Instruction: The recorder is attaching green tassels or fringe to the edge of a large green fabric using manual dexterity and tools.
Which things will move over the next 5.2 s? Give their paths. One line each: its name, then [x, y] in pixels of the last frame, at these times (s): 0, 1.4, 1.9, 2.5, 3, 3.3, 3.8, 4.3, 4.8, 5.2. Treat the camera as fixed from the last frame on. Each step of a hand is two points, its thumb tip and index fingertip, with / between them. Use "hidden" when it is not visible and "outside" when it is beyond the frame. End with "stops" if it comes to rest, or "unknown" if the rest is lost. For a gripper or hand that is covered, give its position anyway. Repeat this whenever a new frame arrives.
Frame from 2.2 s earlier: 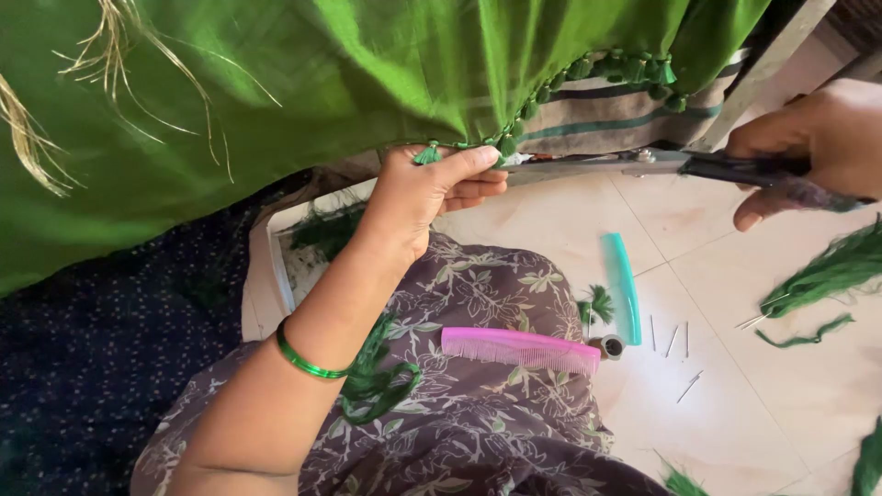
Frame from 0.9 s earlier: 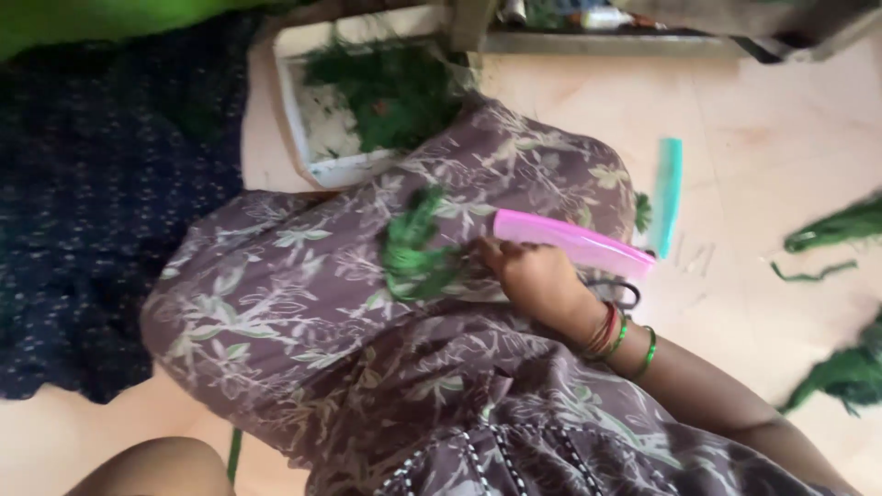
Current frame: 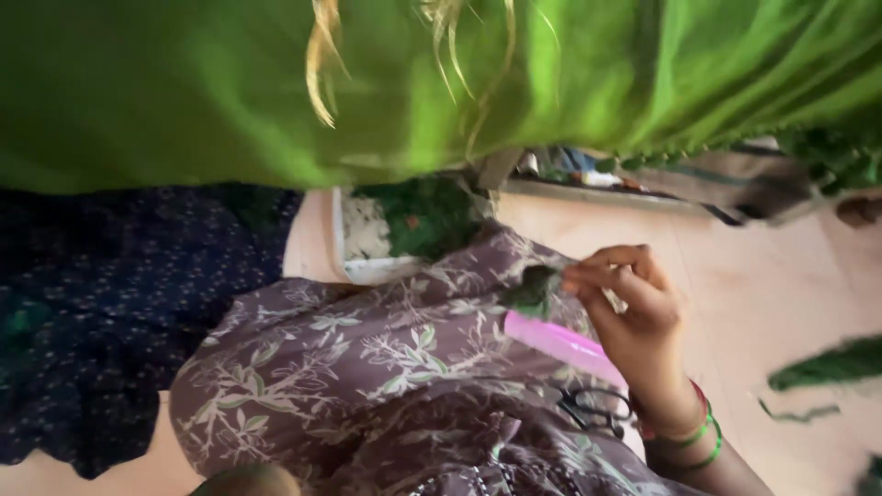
green thread bundle with needle: [533, 289] [603, 265] hidden hidden [580, 286] [593, 282] [619, 275] [620, 268] [610, 274] [630, 225]
large green fabric with tassels: [427, 85] [542, 103] [549, 107] [543, 92] [523, 85] [540, 84] [557, 93] [551, 90] [543, 76] [524, 80]
left hand: [546, 320]/[537, 275] [611, 246]/[614, 240] [609, 252]/[620, 240] [625, 229]/[631, 243] [613, 217]/[617, 204] [594, 232]/[605, 277] [608, 228]/[625, 252] [604, 224]/[623, 251] [588, 214]/[598, 241] [587, 204]/[603, 210]
right hand: [584, 279]/[578, 274] [623, 251]/[615, 246] [630, 251]/[628, 249] [594, 265]/[582, 267] [592, 271]/[582, 266] [609, 259]/[630, 236] [673, 225]/[688, 224] [683, 209]/[691, 218] [682, 190]/[677, 194] [805, 129]/[822, 137]

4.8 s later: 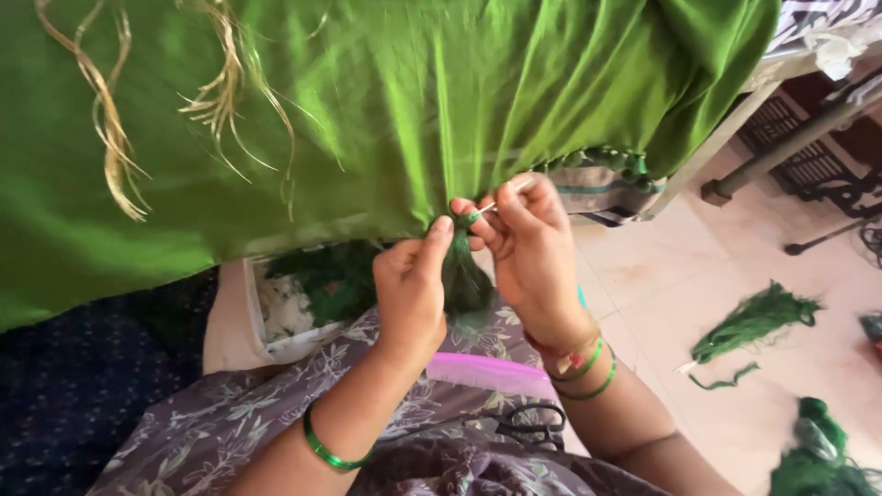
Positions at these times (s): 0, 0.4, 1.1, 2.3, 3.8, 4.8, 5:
pink comb: [493, 373] [493, 373] [493, 373] [493, 373] [541, 275] [460, 398] [460, 398]
green thread bundle with needle: [464, 269] [455, 221] [587, 190] [455, 262] [452, 259] [452, 255] [447, 263]
large green fabric with tassels: [372, 121] [359, 128] [360, 139] [360, 185] [361, 135] [335, 113] [340, 117]
left hand: [442, 224]/[461, 245] [441, 216]/[458, 218] [449, 249]/[441, 250] [454, 220]/[418, 243] [453, 221]/[458, 223] [449, 225]/[457, 228] [456, 244]/[453, 236]
right hand: [510, 187]/[508, 191] [546, 121]/[560, 124] [817, 126]/[770, 134] [466, 262]/[457, 271] [515, 294]/[498, 294] [459, 235]/[453, 228] [462, 206]/[449, 197]

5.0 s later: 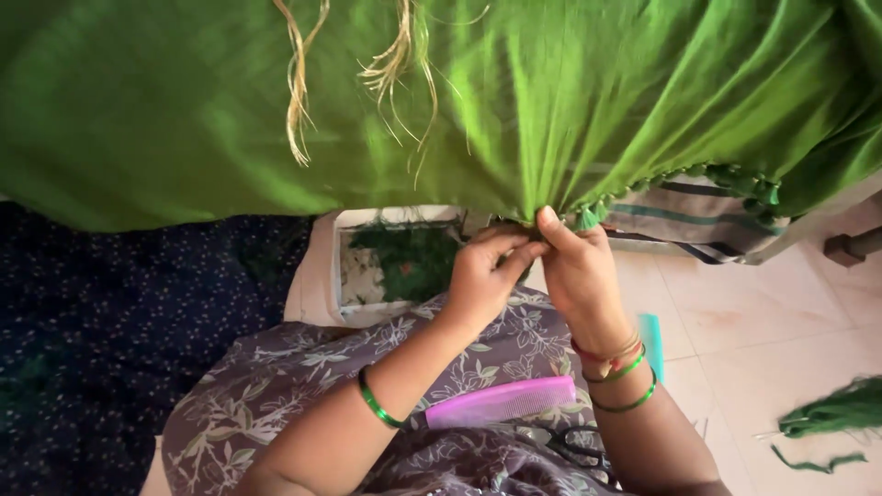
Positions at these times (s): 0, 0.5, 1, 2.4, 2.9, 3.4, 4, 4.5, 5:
green thread bundle with needle: [524, 265] [534, 287] [534, 263] [506, 295] [495, 279] [485, 271] hidden hidden [464, 287]
large green fabric with tassels: [455, 103] [459, 109] [455, 115] [426, 131] [429, 130] [430, 116] [420, 107] [440, 108] [431, 104]
thin gold thread strand: hidden hidden hidden [538, 264] [521, 269] [518, 223] [515, 222] [519, 231] [508, 223]
left hand: [538, 248]/[535, 240] [551, 237]/[555, 250] [558, 233]/[557, 231] [523, 230]/[537, 232] [525, 230]/[530, 238] [524, 230]/[521, 242] [514, 227]/[516, 227] [515, 235]/[515, 234] [511, 229]/[512, 234]
right hand: [552, 212]/[541, 201] [559, 252]/[540, 267] [484, 107]/[496, 87] [548, 318]/[533, 259] [534, 288]/[535, 277] [524, 206]/[508, 203] [514, 201]/[522, 191] [546, 234]/[533, 236] [510, 201]/[516, 193]

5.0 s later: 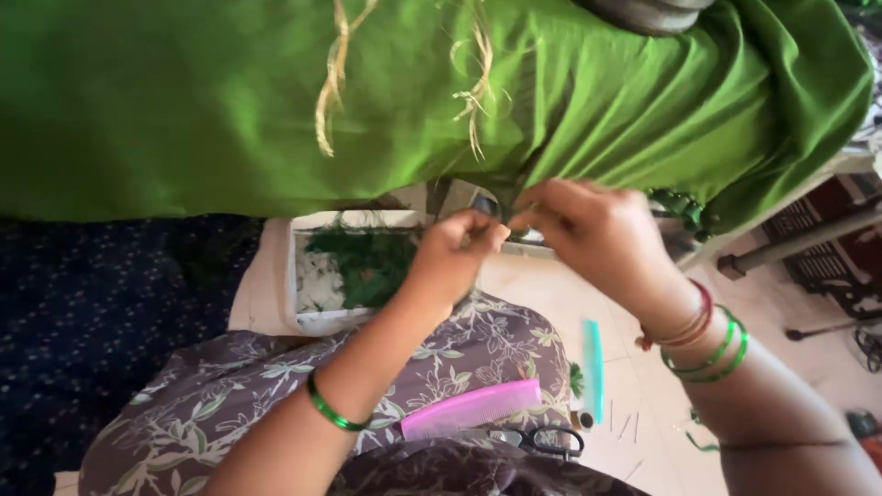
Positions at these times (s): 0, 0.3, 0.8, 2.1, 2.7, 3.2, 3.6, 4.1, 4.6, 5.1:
green thread bundle with needle: [464, 292] [474, 268] hidden [529, 267] stops
large green fabric with tassels: [441, 99] [454, 99] [477, 92] [510, 111] stops
left hand: [503, 234]/[501, 238] [498, 236]/[498, 225] [507, 234]/[504, 218] [488, 218]/[480, 218] [508, 240]/[500, 237] [516, 241]/[511, 235] [503, 238]/[494, 242] [510, 252]/[506, 251] [529, 267]/[519, 257] [501, 242]/[509, 227]
right hand: [520, 206]/[527, 198] [550, 240]/[540, 236] [530, 214]/[513, 211] [526, 232]/[524, 238] [515, 237]/[517, 239] [541, 230]/[540, 225] [528, 251]/[519, 231] [530, 245]/[537, 237] [521, 253]/[518, 253] [539, 241]/[541, 236]

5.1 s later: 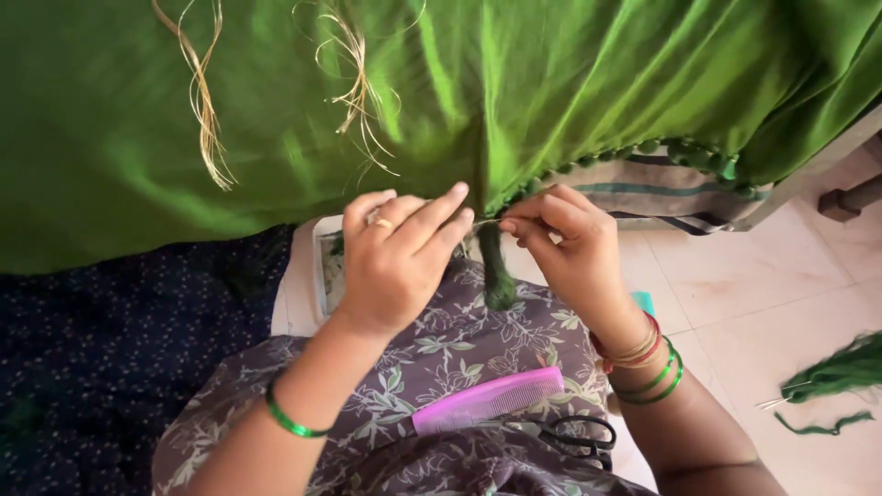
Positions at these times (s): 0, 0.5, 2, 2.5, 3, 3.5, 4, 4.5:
black-handled scissors: [549, 434] [549, 434] [549, 434] [549, 434] [549, 434] [562, 449] [591, 329] [590, 293]
green thread bundle with needle: [495, 269] [495, 269] [495, 269] [495, 269] [447, 217] [460, 235] [473, 253] [457, 219]
large green fabric with tassels: [420, 103] [420, 103] [420, 103] [420, 103] [388, 121] [431, 137] [409, 131] [402, 107]
thin gold thread strand: [487, 222] [481, 217] hidden [484, 228] [454, 208] [466, 195] [478, 183] hidden
left hand: [458, 231]/[464, 216] [464, 209]/[454, 214] [491, 235]/[484, 228] [456, 220]/[446, 229] [448, 229]/[447, 230] [471, 183]/[462, 189] [467, 194]/[463, 198] [455, 181]/[450, 172]
right hand: [512, 223]/[512, 217] [524, 226]/[497, 224] [498, 236]/[497, 220] [514, 226]/[522, 228] [521, 373]/[508, 358] [605, 491]/[591, 445] [613, 391]/[621, 372] [613, 337]/[634, 332]

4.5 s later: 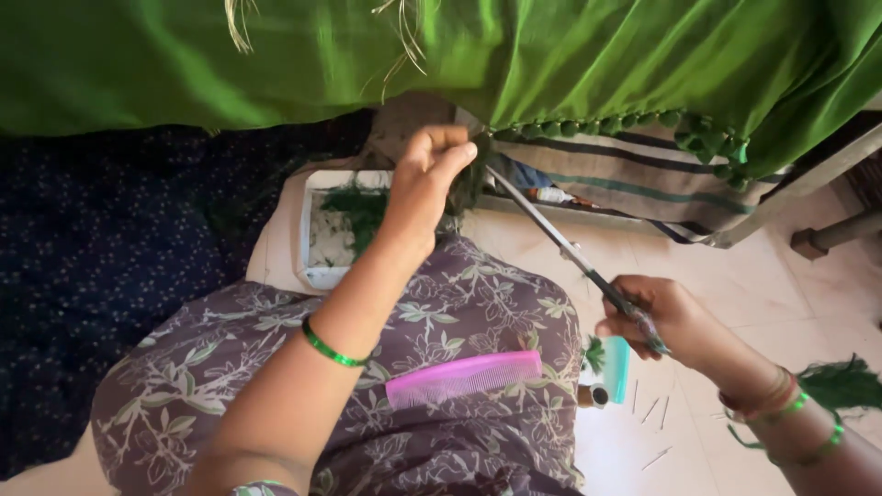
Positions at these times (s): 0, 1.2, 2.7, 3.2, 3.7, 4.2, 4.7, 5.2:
black-handled scissors: [586, 269] [584, 284] [473, 385] stops
green thread bundle with needle: [467, 182] [451, 227] hidden [576, 231] [414, 199] [423, 193] [406, 188] [389, 183]
large green fabric with tassels: [434, 55] [371, 23] [371, 23] [371, 23] [390, 62] [370, 63] [369, 64] [349, 69]
left hand: [469, 149]/[464, 140] [464, 218]/[477, 229] [507, 286]/[510, 270] [454, 252]/[452, 216] [449, 193]/[459, 197] [452, 206]/[467, 202] [447, 197]/[463, 205] [475, 201]/[483, 217]
right hand: [595, 328]/[616, 326] [613, 338]/[614, 307] [506, 253]/[503, 247] [615, 216]/[610, 211] [475, 202]/[471, 202] [487, 218]/[479, 212] [463, 210]/[462, 207] [483, 192]/[486, 173]

